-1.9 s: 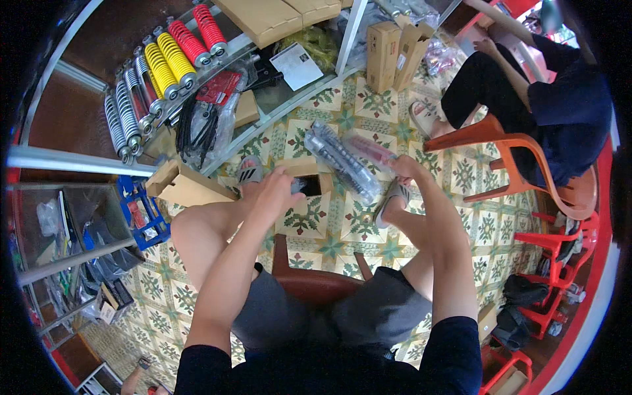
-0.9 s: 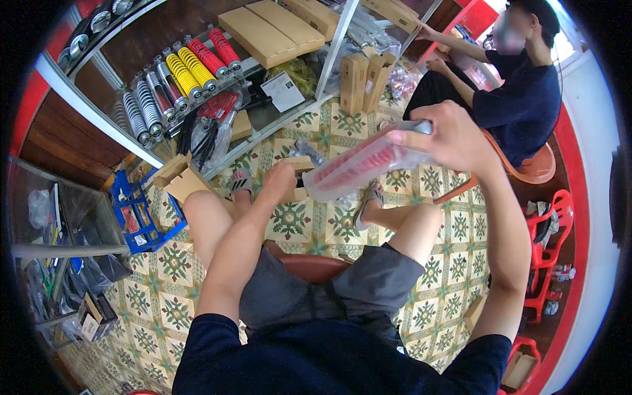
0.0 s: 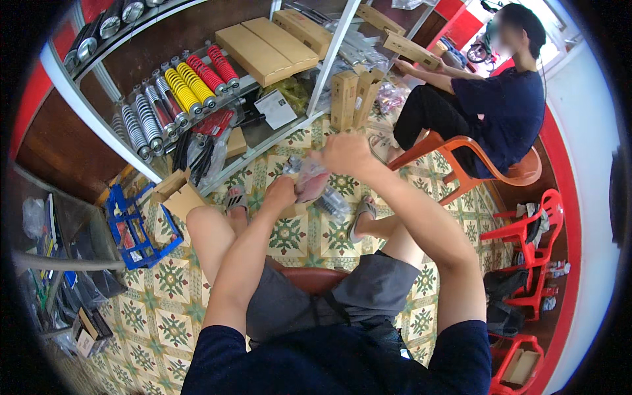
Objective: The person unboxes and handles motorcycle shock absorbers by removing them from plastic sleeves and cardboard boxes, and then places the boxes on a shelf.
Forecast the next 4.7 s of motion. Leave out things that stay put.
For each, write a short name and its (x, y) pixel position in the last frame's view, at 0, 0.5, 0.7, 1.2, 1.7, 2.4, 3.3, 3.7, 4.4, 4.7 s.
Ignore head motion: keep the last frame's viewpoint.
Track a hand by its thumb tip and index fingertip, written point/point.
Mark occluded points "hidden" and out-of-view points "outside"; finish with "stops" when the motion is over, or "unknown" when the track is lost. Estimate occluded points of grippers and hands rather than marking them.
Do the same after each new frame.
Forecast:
long brown cardboard box: (291, 204) (294, 200) (293, 201) (289, 201) (292, 202) (293, 198) (288, 196) (291, 194) stops
red shock absorber in plastic sleeve: (312, 182) (303, 193) (299, 193) hidden hidden hidden (295, 193) stops
left hand: (293, 194)/(291, 190) (293, 192)/(289, 192) (294, 191)/(287, 192) (287, 192)/(285, 190) (292, 193)/(289, 187) (291, 201)/(288, 199) (276, 183)/(270, 190) (279, 187)/(274, 184) (288, 193)/(273, 185) (290, 192)/(280, 186)
right hand: (312, 152)/(336, 154) (310, 186)/(313, 185) (305, 185)/(305, 184) (298, 187)/(299, 189) (303, 193)/(304, 191) (298, 200)/(306, 199) (308, 181)/(304, 179) (311, 178)/(306, 183) (306, 189)/(307, 181) (307, 188)/(308, 179)

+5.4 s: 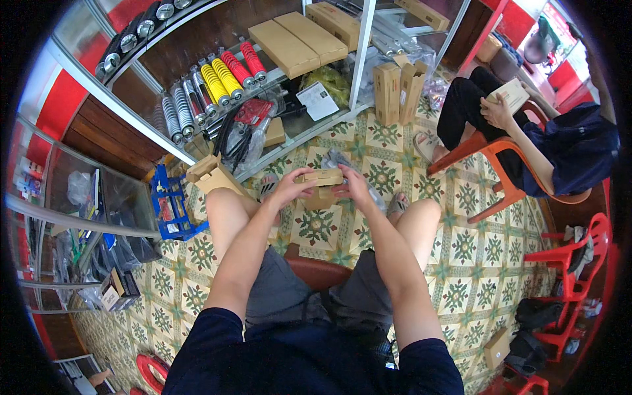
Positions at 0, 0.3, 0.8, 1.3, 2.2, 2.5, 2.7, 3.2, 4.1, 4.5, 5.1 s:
long brown cardboard box: (322, 187) (320, 187) (321, 187) (321, 186) (321, 186) (320, 185) (320, 186) (320, 186) (322, 187) (326, 185) (346, 205)
left hand: (314, 181)/(314, 171) (316, 184)/(314, 171) (317, 183)/(314, 171) (315, 183)/(313, 169) (314, 181)/(313, 173) (313, 179)/(312, 170) (313, 180)/(312, 170) (320, 192)/(315, 171) (321, 188)/(314, 173) (324, 187)/(316, 173) (313, 186)/(311, 193)
right hand: (343, 172)/(339, 165) (338, 179)/(338, 168) (338, 178)/(337, 169) (338, 179)/(341, 173) (335, 183)/(339, 172) (327, 195)/(333, 167) (326, 188)/(334, 165) (326, 189)/(335, 163) (329, 189)/(335, 165) (333, 178)/(348, 172) (358, 202)/(388, 195)

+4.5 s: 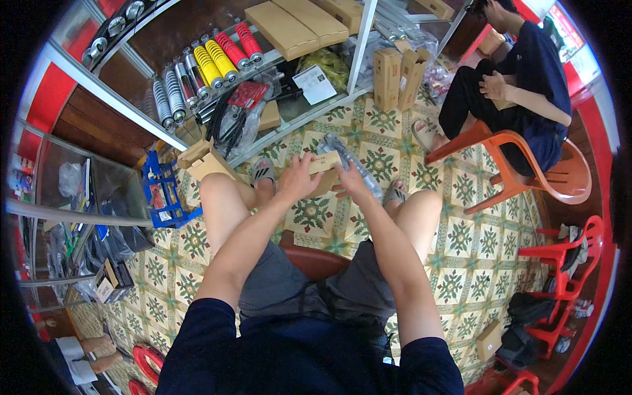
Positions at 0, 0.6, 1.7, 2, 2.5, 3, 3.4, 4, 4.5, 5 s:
long brown cardboard box: (324, 172) (342, 191) (350, 202) (360, 187) (349, 90) (323, 58) (317, 37) (283, 19) (273, 20) (281, 20)
left hand: (321, 174)/(314, 159) (310, 172)/(308, 179) (317, 196)/(318, 208) (305, 177)/(303, 189) (315, 27)/(284, 40) (306, 5)/(287, 17) (318, 78)/(314, 67) (339, 153)/(335, 142) (339, 148)/(338, 136) (325, 145)/(321, 136)
right hand: (331, 165)/(347, 159) (356, 190)/(387, 184) (365, 189)/(390, 181) (384, 176)/(407, 166) (401, 136)/(399, 132) (361, 97)/(377, 106) (360, 66)/(375, 75) (316, 31)/(327, 41) (312, 30)/(320, 46) (310, 53)/(320, 63)

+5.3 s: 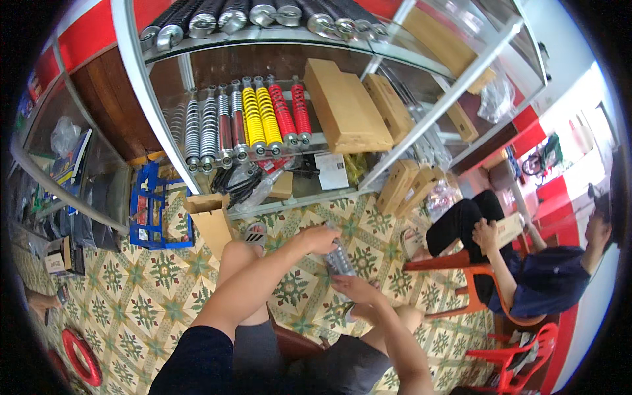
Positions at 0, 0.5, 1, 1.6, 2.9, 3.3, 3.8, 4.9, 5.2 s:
long brown cardboard box: (212, 222) (212, 222) (209, 215) (214, 220) (315, 251) (310, 252) (295, 246) (292, 240) (300, 240)
black shock absorber in plastic sleeve: (336, 262) (340, 271) (334, 255) (334, 256) (348, 266) (348, 266) (348, 266) (326, 255) (328, 259)
black shock absorber in plastic sleeve: (345, 260) (346, 267) (339, 248) (337, 248) (342, 254) stops
left hand: (332, 247)/(335, 240) (356, 276)/(355, 268) (196, 206)/(189, 204) (205, 216)/(203, 213) (300, 253)/(312, 232) (307, 271)/(307, 235) (288, 266)/(283, 233) (294, 256)/(286, 227) (295, 258)/(289, 227)
right hand: (333, 283)/(331, 274) (343, 294)/(347, 286) (344, 280)/(347, 279) (337, 282)/(339, 276) (338, 260)/(337, 261) (332, 265)/(333, 265) (332, 255)/(332, 255) (325, 288)/(337, 280) (323, 286)/(337, 279)

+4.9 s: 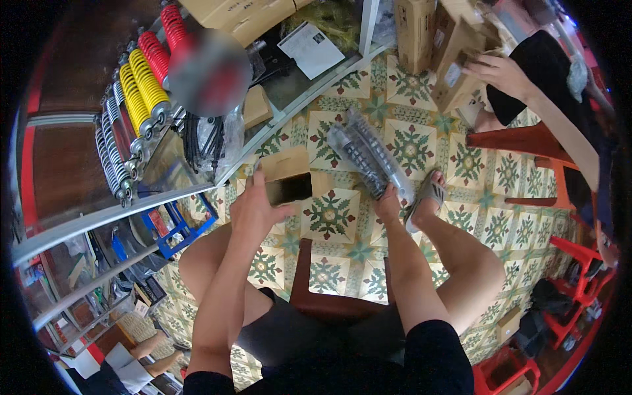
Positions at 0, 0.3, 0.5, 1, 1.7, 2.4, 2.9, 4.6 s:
long brown cardboard box: (287, 182) (299, 177) (310, 178) (337, 180) (335, 175) (313, 195) (308, 196) (304, 187)
black shock absorber in plastic sleeve: (359, 161) (359, 174) (372, 196) (409, 335) (300, 318) (280, 237) (284, 205) (285, 213)
left hand: (292, 211)/(263, 176) (298, 207)/(272, 170) (301, 205)/(278, 170) (323, 202)/(309, 166) (331, 208)/(320, 169) (303, 178)/(299, 158) (297, 189)/(287, 161) (299, 192)/(298, 178)
right hand: (377, 198)/(389, 183) (369, 203)/(386, 186) (384, 204)/(398, 191) (485, 328)/(495, 288) (386, 277)/(405, 230) (299, 206)/(306, 178) (303, 185)/(301, 169) (309, 181)/(306, 169)

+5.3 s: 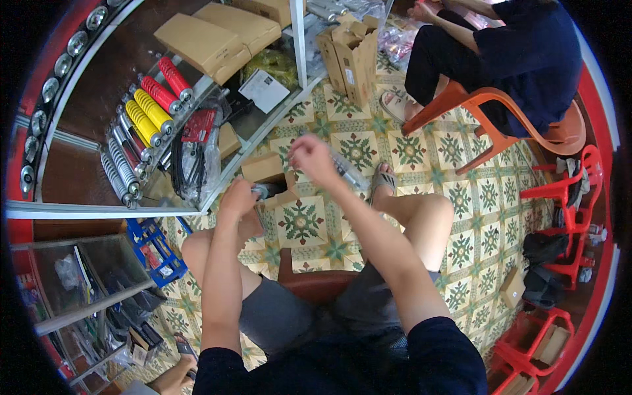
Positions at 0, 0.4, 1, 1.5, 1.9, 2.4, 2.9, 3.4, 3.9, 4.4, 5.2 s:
long brown cardboard box: (269, 181) (269, 185) (274, 185) (276, 180) (283, 183) (284, 185) (283, 185) (279, 190) (283, 197) stops
black shock absorber in plastic sleeve: (261, 192) (264, 193) (266, 191) (272, 190) (277, 192) (278, 193) (282, 191) hidden hidden hidden hidden
black shock absorber in plastic sleeve: (345, 170) (333, 160) (327, 162) (330, 154) (364, 124) (375, 145) (345, 144) (308, 155) (281, 158) (285, 168) (280, 175)
left hand: (256, 194)/(253, 189) (261, 198)/(256, 193) (261, 195)/(257, 191) (266, 192)/(261, 187) (271, 193)/(266, 186) (272, 195)/(268, 190) (277, 192)/(275, 186) (275, 194)/(275, 188) (278, 190)/(275, 184) (272, 187)/(270, 183) (272, 187)/(272, 183)
right hand: (297, 153)/(293, 149) (355, 187)/(361, 176) (344, 191)/(350, 186) (334, 182)/(338, 186) (362, 166)/(355, 150) (372, 130)/(371, 125) (330, 134)/(345, 118) (289, 160)/(303, 145) (265, 177)/(279, 157) (278, 183)/(292, 161) (284, 191)/(293, 167)

